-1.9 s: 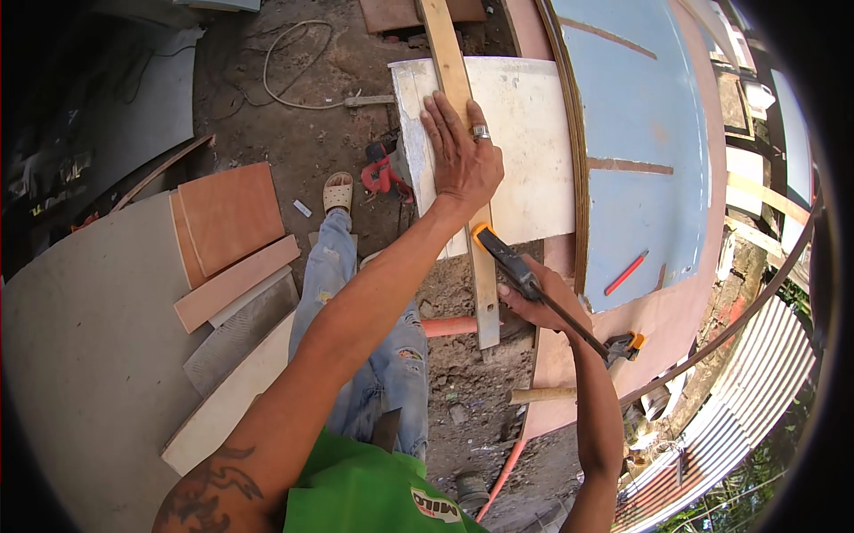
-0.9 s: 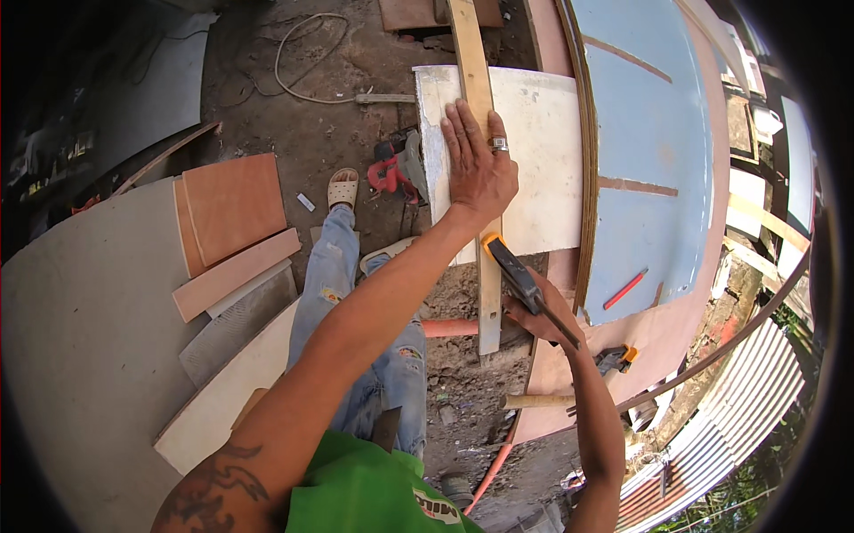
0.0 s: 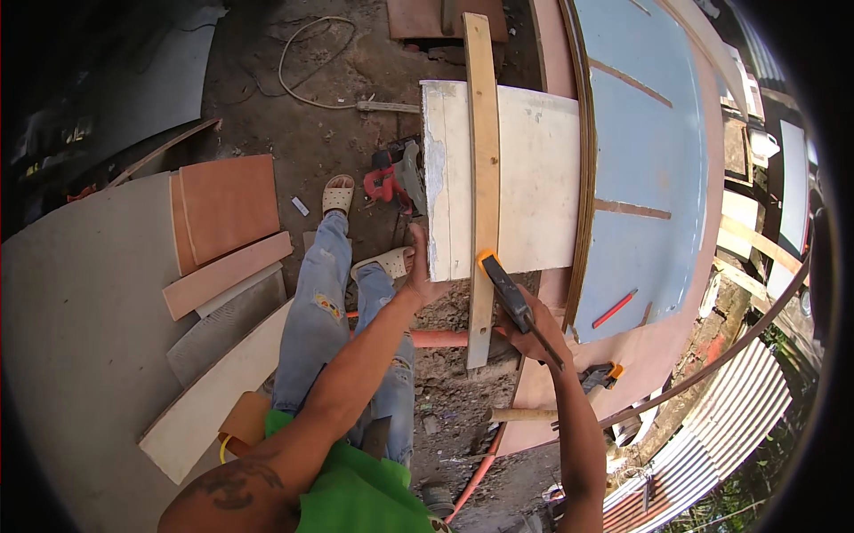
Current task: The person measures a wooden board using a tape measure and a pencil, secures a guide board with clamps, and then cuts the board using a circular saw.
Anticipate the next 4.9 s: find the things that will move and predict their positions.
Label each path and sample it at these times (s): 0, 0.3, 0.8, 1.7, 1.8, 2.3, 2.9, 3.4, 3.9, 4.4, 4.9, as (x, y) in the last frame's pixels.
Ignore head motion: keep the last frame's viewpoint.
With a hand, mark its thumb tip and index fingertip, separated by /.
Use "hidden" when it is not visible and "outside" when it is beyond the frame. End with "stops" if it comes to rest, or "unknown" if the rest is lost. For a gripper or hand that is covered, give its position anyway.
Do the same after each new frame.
left hand: (412, 226)/(456, 219) (409, 221)/(458, 221) (436, 277)/(469, 252) (477, 286)/(486, 286) (475, 285)/(482, 283) (476, 285)/(483, 284) stops
right hand: (503, 319)/(507, 305) (502, 320)/(507, 308) (505, 318)/(509, 305) (504, 323)/(507, 306) (503, 325)/(507, 305) (505, 325)/(507, 310) (514, 325)/(520, 320) (510, 325)/(509, 318) (511, 325)/(519, 322) (509, 332)/(514, 323) (512, 332)/(504, 316)

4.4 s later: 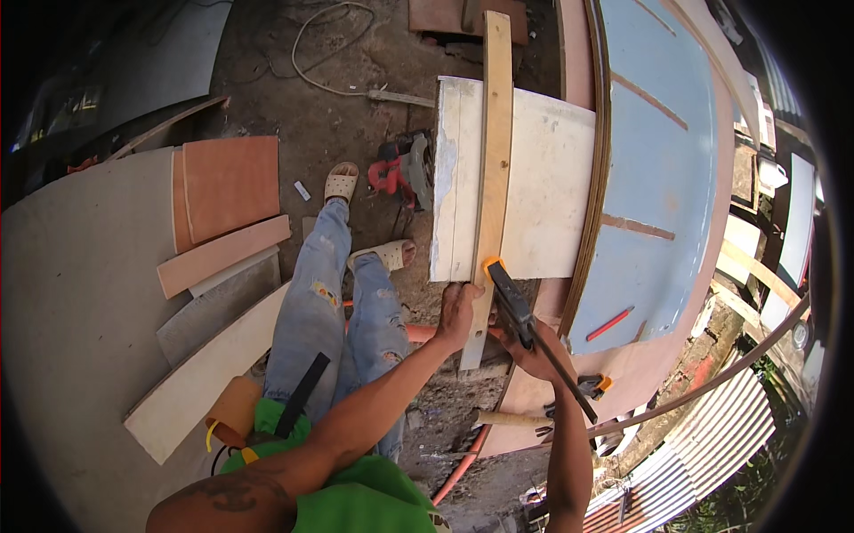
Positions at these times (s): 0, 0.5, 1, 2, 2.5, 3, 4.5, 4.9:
black bar clamp with orange pads: (590, 386) (590, 386) (590, 386) (590, 386) (590, 386) (590, 386) (611, 390) (708, 341)
left hand: (477, 286)/(486, 293) (477, 289)/(486, 291) (466, 273)/(488, 289) (464, 265)/(480, 284) (459, 264)/(483, 288) (444, 256)/(465, 259) (422, 275)/(421, 282) (389, 182)/(381, 191)
right hand: (504, 337)/(509, 328) (506, 338)/(500, 321) (505, 341)/(505, 321) (503, 336)/(507, 322) (509, 335)/(516, 326) (493, 335)/(501, 324) (596, 391)/(609, 387) (674, 364)/(677, 304)

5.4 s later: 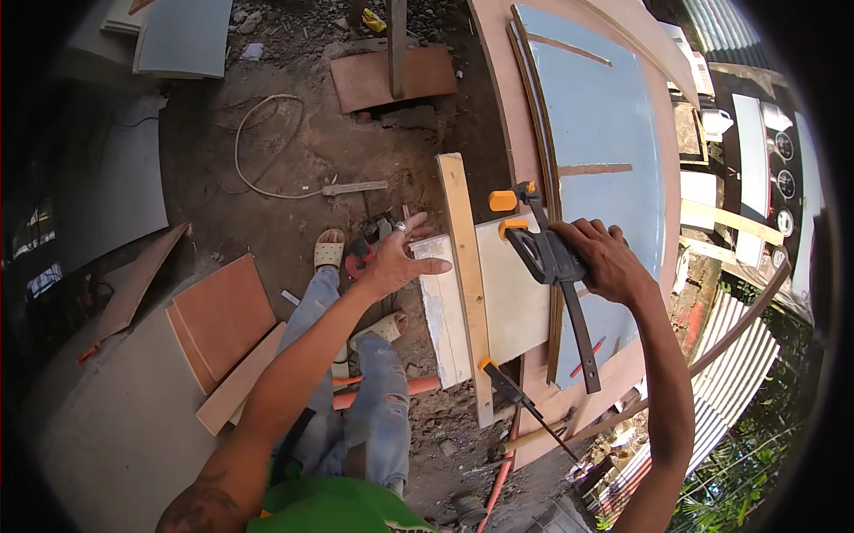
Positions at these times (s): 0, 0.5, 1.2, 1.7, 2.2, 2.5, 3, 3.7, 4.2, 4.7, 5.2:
black bar clamp with orange pads: (554, 259) (517, 245) (521, 246) (514, 245) (519, 238) (533, 228) (520, 212) (523, 209) (525, 216) (523, 219) (530, 227)
left hand: (445, 267)/(421, 217) (447, 268)/(460, 236) (449, 265)/(462, 251) (448, 266)/(462, 253) (446, 267)/(462, 253) (453, 267)/(467, 250) (461, 270)/(476, 242) (464, 266)/(475, 247) (460, 270)/(476, 247) (461, 271)/(475, 250) (460, 270)/(470, 254)
right hand: (583, 268)/(556, 228) (546, 235)/(513, 219) (557, 250)/(516, 224) (522, 222)/(510, 219) (561, 233)/(527, 205) (571, 230)/(540, 199) (541, 201)/(534, 192) (555, 200)/(537, 190) (551, 201)/(537, 190) (545, 196)/(533, 190) (554, 201)/(537, 192)

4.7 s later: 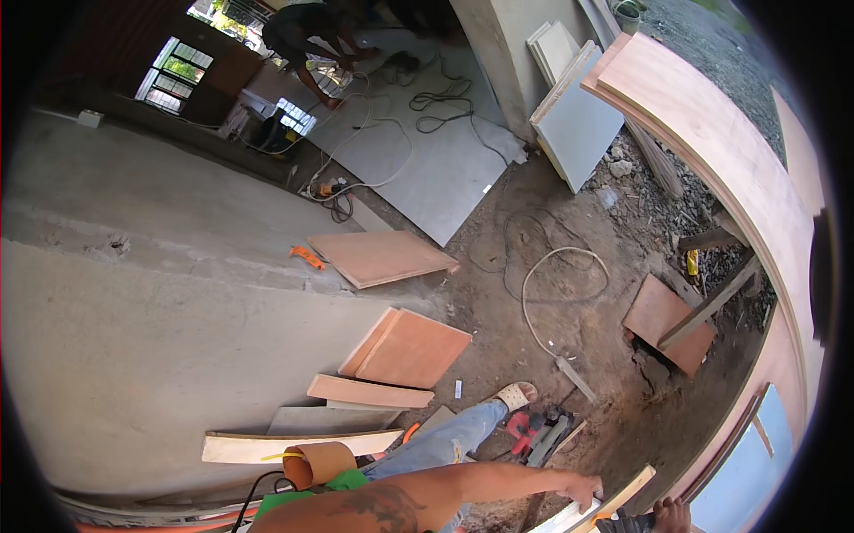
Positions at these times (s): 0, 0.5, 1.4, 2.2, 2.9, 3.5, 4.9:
red and grey circular saw: (538, 433) (538, 433) (538, 433) (538, 433) (538, 435) (491, 476) outside
left hand: (576, 516)/(594, 512) (577, 516)/(590, 512) (585, 507)/(603, 498) (412, 469)/(421, 433) (403, 445)/(407, 412) (456, 429)/(459, 404) outside
right hand: (656, 521)/(656, 510) (657, 524)/(656, 510) outside (438, 492)/(441, 492) (516, 437)/(520, 440) (445, 482)/(463, 471) outside

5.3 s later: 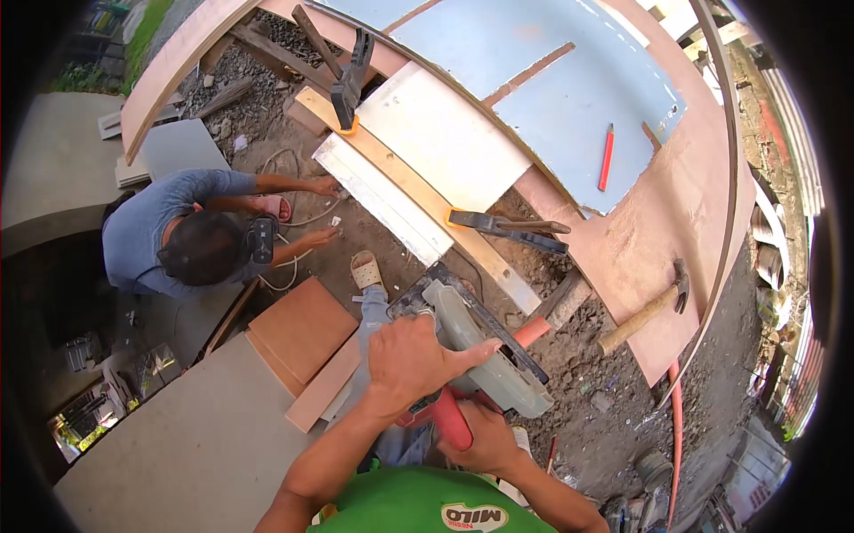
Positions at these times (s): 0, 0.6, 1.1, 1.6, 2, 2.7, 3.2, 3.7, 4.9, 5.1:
red and grey circular saw: (460, 366) (462, 330) (462, 328) (459, 324) (448, 316) (440, 308) (436, 304) (430, 299) (412, 284) (408, 281)
left hand: (491, 349)/(421, 340) (507, 312)/(445, 308) (508, 307)/(447, 307) (502, 300)/(444, 302) (493, 289)/(435, 291) (492, 283)/(434, 284) (482, 277)/(430, 278) (474, 271)/(423, 273) (454, 252)/(403, 253) (452, 248)/(399, 250)
right hand: (442, 439)/(451, 406) (461, 406)/(469, 378) (463, 405)/(471, 375) (466, 394)/(467, 368) (458, 387)/(460, 365) (456, 380)/(458, 362) (452, 377)/(452, 356) (445, 372)/(445, 348) (427, 357)/(431, 340) (423, 354)/(427, 338)

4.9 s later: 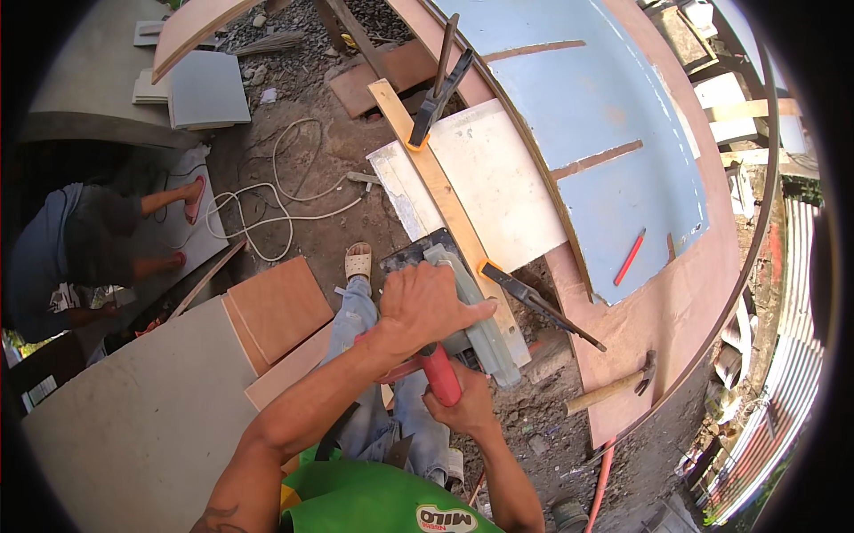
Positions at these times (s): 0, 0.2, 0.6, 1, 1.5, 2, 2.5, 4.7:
red and grey circular saw: (438, 324) (435, 320) (431, 314) (429, 309) (425, 300) (422, 296) (418, 292) (404, 262)
left hand: (488, 310)/(435, 291) (487, 306)/(432, 287) (485, 298)/(427, 280) (480, 289)/(424, 273) (479, 281)/(419, 265) (473, 266)/(417, 260) (466, 252)/(411, 252) (445, 214)/(396, 222)
right hand: (429, 390)/(436, 376) (427, 388)/(434, 374) (425, 384)/(432, 370) (418, 384)/(426, 357) (413, 375)/(421, 351) (409, 370)/(420, 347) (404, 365)/(415, 343) (389, 340)/(396, 315)

